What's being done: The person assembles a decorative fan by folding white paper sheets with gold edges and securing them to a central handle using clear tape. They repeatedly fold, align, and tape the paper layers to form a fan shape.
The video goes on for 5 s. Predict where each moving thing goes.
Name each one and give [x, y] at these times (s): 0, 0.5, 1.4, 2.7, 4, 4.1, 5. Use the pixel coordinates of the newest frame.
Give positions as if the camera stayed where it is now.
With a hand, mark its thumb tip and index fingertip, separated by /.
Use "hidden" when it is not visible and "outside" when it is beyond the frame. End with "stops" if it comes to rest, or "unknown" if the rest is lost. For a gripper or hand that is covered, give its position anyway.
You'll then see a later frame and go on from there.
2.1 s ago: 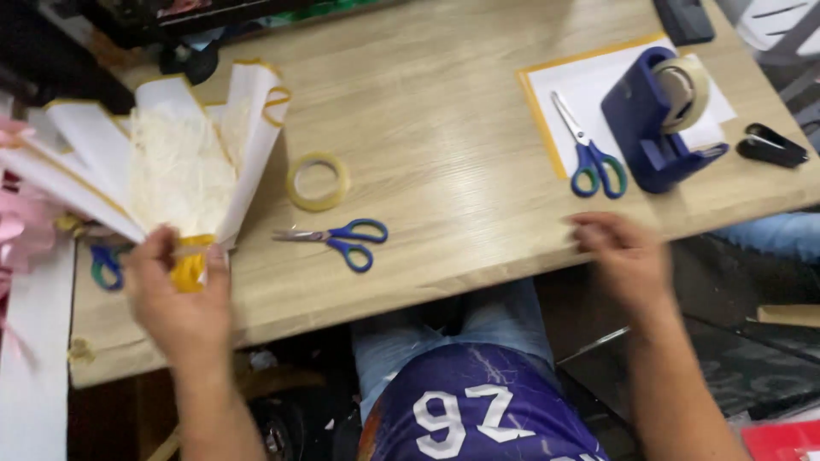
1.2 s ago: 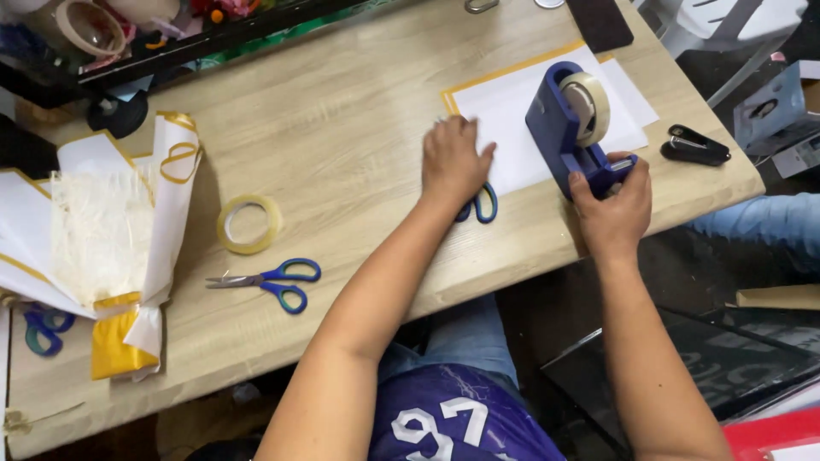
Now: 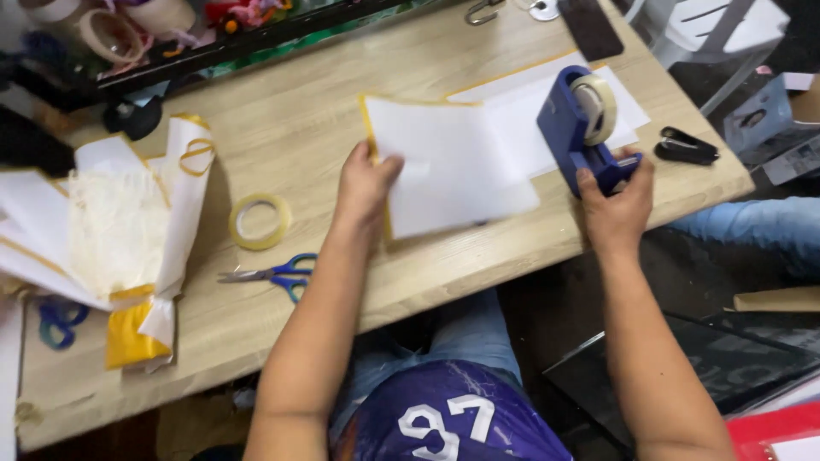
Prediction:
gold-edged white paper sheet: [451, 164] [402, 273] [352, 295] [366, 275] [366, 291] [365, 292] [363, 285]
blue tape dispenser: [583, 128] [560, 144] stops
left hand: [403, 159]/[386, 138] [361, 271]/[343, 247] [352, 303]/[337, 277] [368, 278]/[367, 264] [362, 288]/[360, 291] stops
right hand: [583, 170]/[628, 151] [460, 273]/[494, 242] [393, 295]/[389, 276] [384, 318]/[403, 282] [389, 311]/[393, 300] [389, 311]/[393, 300] [389, 314]/[399, 295]

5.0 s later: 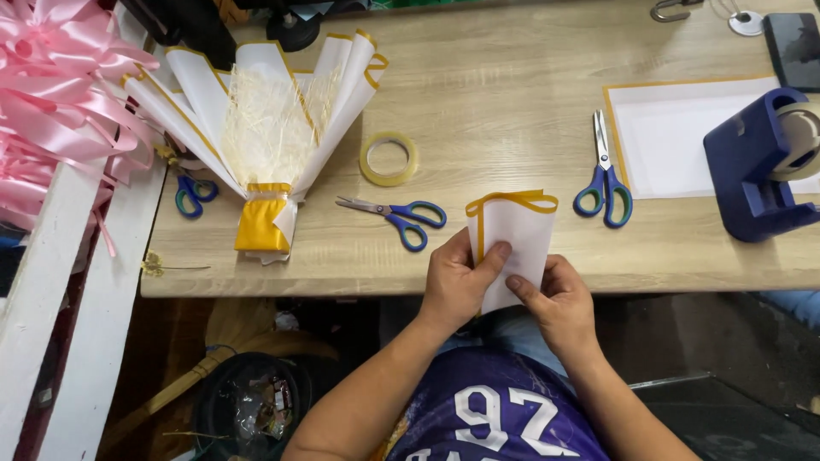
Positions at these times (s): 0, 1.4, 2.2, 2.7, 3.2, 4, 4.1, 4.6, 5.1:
white and gold paper fan bouquet: [266, 133] [266, 133] [259, 157] [293, 148] [298, 146] [309, 151] [311, 151] [315, 151] [319, 142]
gold-edged white paper sheet: [512, 243] [321, 175] [296, 181] [297, 185] [301, 179] [297, 179] [298, 177] [294, 177] [297, 186]
left hand: [504, 244]/[496, 249] [317, 238]/[307, 232] [288, 238]/[281, 237] [288, 235]/[277, 235] [289, 231]/[279, 233] [279, 240]/[264, 237] [277, 240]/[274, 238] [313, 239]/[280, 235] [314, 242]/[278, 233]
right hand: [509, 281]/[522, 266] [341, 226]/[347, 226] [322, 226]/[328, 231] [314, 234]/[323, 234] [320, 228]/[329, 230] [315, 236]/[326, 238] [314, 238]/[326, 239] [317, 236]/[322, 239] [323, 255]/[317, 244]

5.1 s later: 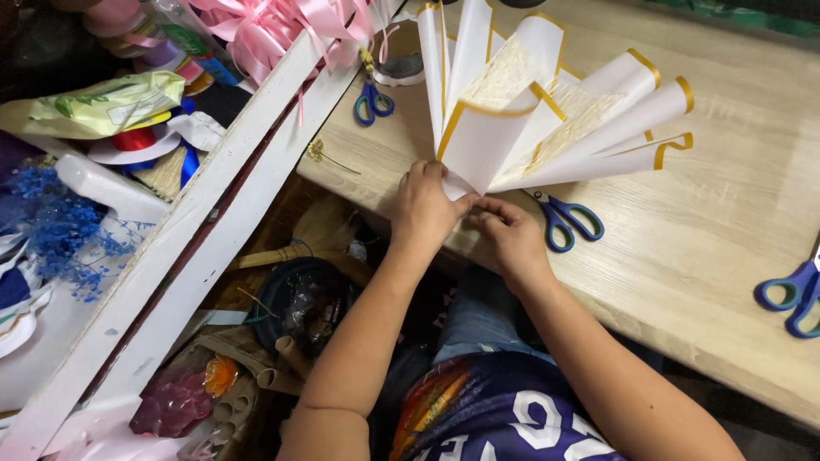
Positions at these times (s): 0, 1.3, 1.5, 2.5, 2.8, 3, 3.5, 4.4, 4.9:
white and gold paper fan bouquet: [538, 109] [500, 92] [500, 80] [530, 95] [590, 129] [681, 194] [699, 212] [681, 89] [653, 74]
gold-edged white paper sheet: [484, 141] [485, 155] [489, 146] [480, 144] [484, 223] [505, 269] [514, 252] [595, 162] [578, 161]
left hand: [471, 199]/[443, 176] [477, 201]/[446, 170] [477, 201]/[444, 176] [476, 204]/[435, 172] [498, 244]/[445, 194] [528, 257]/[504, 231] [553, 271]/[550, 246] [565, 219]/[529, 167] [545, 221]/[511, 165]
right hand: [476, 215]/[472, 202] [516, 140]/[516, 98] [528, 120]/[524, 87] [642, 84]/[647, 35] [619, 398]/[580, 383] [526, 305]/[521, 256] [532, 305]/[544, 257] [647, 168]/[679, 163] [653, 179]/[694, 150]

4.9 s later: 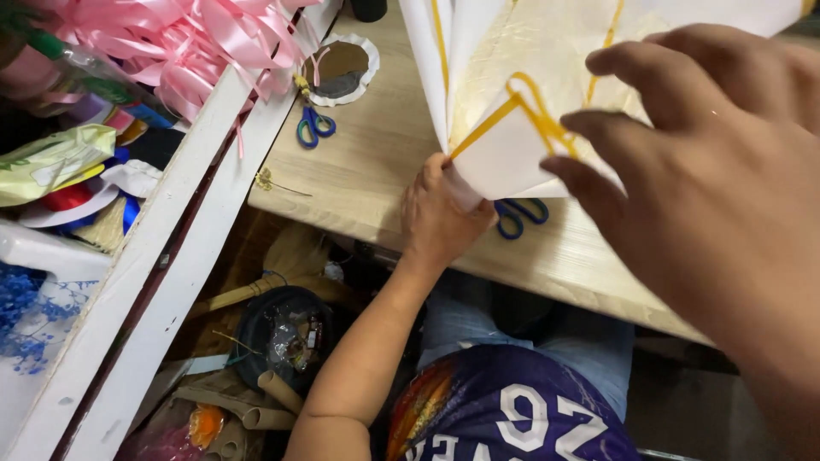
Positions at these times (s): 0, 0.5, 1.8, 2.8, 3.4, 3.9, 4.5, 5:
white and gold paper fan bouquet: [551, 58] [481, 69] [474, 49] [546, 58] [563, 70] [544, 56] [736, 94] outside
gold-edged white paper sheet: [506, 147] [434, 116] [420, 99] [460, 97] [479, 93] [440, 76] [612, 100] outside
roll of clear tape: hidden [510, 158] hidden [556, 199] [575, 200] [600, 211] [587, 178] [574, 148]
left hand: [488, 208]/[447, 161] [440, 186]/[397, 155] [450, 170]/[414, 146] [529, 173]/[491, 142] [542, 180]/[503, 153] [526, 177]/[527, 143] [633, 240]/[596, 183] [689, 331]/[667, 241]
right hand: [549, 151]/[577, 119] [743, 270]/[702, 247] [514, 170]/[514, 161] [542, 174]/[550, 175] [544, 188]/[565, 197] [635, 217]/[611, 214] [603, 179]/[595, 165] [623, 176]/[610, 162]

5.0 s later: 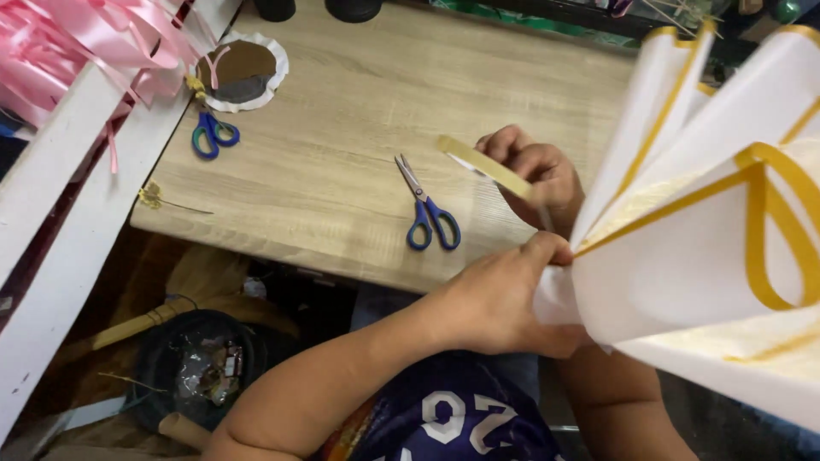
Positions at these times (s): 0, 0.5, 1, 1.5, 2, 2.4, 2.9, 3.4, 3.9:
white and gold paper fan bouquet: [711, 192] [712, 187] [577, 79] [559, 88] [567, 110] [644, 126] [641, 113] [706, 132] [711, 133]
gold-edged white paper sheet: [692, 250] [695, 238] [540, 122] [486, 104] [484, 111] [556, 130] [543, 136] [671, 215] [666, 210]
roll of clear tape: [484, 166] [504, 301] [445, 196] [494, 251] [504, 241] [500, 219] [495, 188] [489, 151] [494, 242]
left hand: [585, 347]/[566, 258] [529, 220]/[495, 206] [474, 178]/[438, 120] [460, 178]/[419, 129] [471, 211]/[439, 166] [530, 239]/[493, 176] [541, 235]/[486, 176] [583, 303]/[528, 232] [574, 295]/[541, 218]
right hand: [528, 195]/[516, 181] [550, 238]/[495, 213] [412, 255]/[444, 202] [492, 261]/[492, 239] [522, 248]/[513, 250] [511, 232]/[507, 233] [506, 209]/[499, 205] [525, 206]/[508, 190] [506, 171]/[478, 162]

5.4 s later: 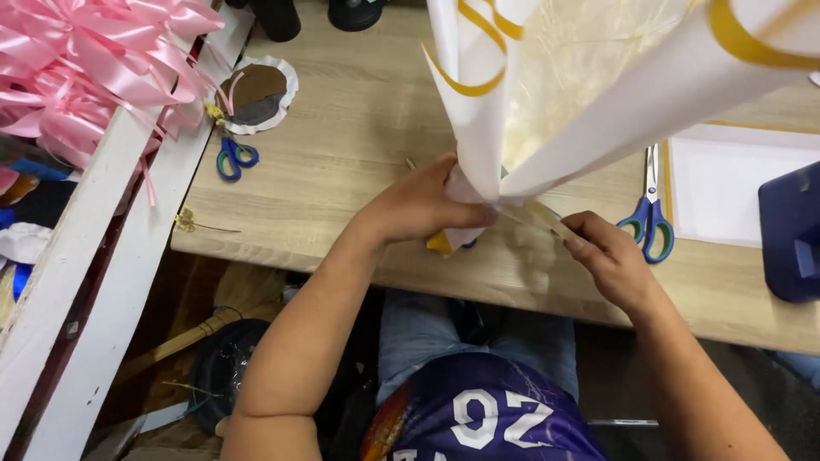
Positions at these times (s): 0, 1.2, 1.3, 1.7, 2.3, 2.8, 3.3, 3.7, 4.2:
white and gold paper fan bouquet: [564, 90] [743, 150] [719, 122] [576, 52] [536, 68] [428, 69] [384, 72] [377, 71] [378, 73]
gold-edged white paper sheet: [477, 102] [711, 198] [661, 166] [535, 105] [479, 96] [380, 90] [356, 107] stops
small blue scissors: [413, 165] [413, 165] [413, 165] [413, 165] [413, 165] [413, 165] [419, 195] [422, 230] [414, 215]
roll of clear tape: [551, 222] [503, 257] [510, 254] [445, 180] [533, 208] [496, 160] [449, 148] stops
left hand: [505, 221]/[477, 181] [537, 296]/[517, 226] [479, 196]/[458, 190] [443, 135]/[433, 123] [484, 188]/[439, 148] [430, 175]/[388, 147] [379, 176]/[328, 160] [373, 175]/[320, 161] [372, 178]/[318, 161]
right hand: [568, 236]/[558, 226] [513, 189]/[495, 182] [492, 179]/[479, 168] [441, 243]/[446, 199] [539, 218]/[538, 212] [487, 188]/[487, 166] [444, 225]/[463, 214] [461, 247]/[467, 246] [446, 225]/[439, 235]

